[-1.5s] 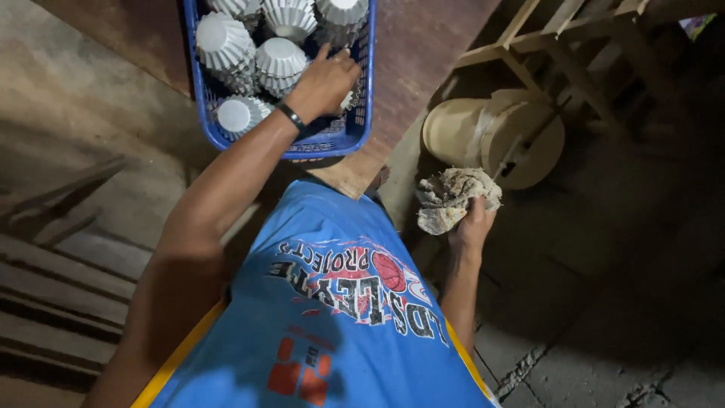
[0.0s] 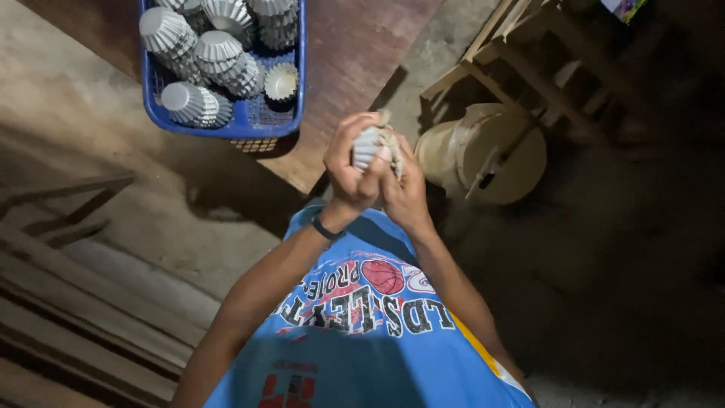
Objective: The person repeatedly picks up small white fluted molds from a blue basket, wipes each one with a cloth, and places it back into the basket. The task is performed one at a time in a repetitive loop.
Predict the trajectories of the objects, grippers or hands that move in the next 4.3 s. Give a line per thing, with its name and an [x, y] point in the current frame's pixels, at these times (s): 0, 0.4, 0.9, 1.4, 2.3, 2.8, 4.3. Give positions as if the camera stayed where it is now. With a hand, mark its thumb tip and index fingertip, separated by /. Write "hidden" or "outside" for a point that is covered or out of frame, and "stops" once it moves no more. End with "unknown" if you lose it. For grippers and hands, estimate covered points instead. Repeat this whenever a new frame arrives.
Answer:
crumpled beige cloth: [392, 147] [415, 175] [457, 170] [438, 163] [453, 181] [447, 162] [365, 141]
small white fluted mold: [368, 148] [404, 157] [422, 171] [416, 171] [395, 160] [429, 176] [186, 93]
left hand: [388, 149]/[378, 120] [420, 159]/[425, 133] [429, 170]/[434, 146] [425, 174]/[431, 144] [374, 154]/[395, 120] [406, 167]/[418, 127] [195, 80]/[185, 72]
right hand: [377, 156]/[367, 144] [410, 203]/[397, 189] [425, 190]/[416, 177] [415, 189]/[407, 169] [475, 229]/[442, 169] [423, 184]/[419, 161] [365, 148]/[362, 150]

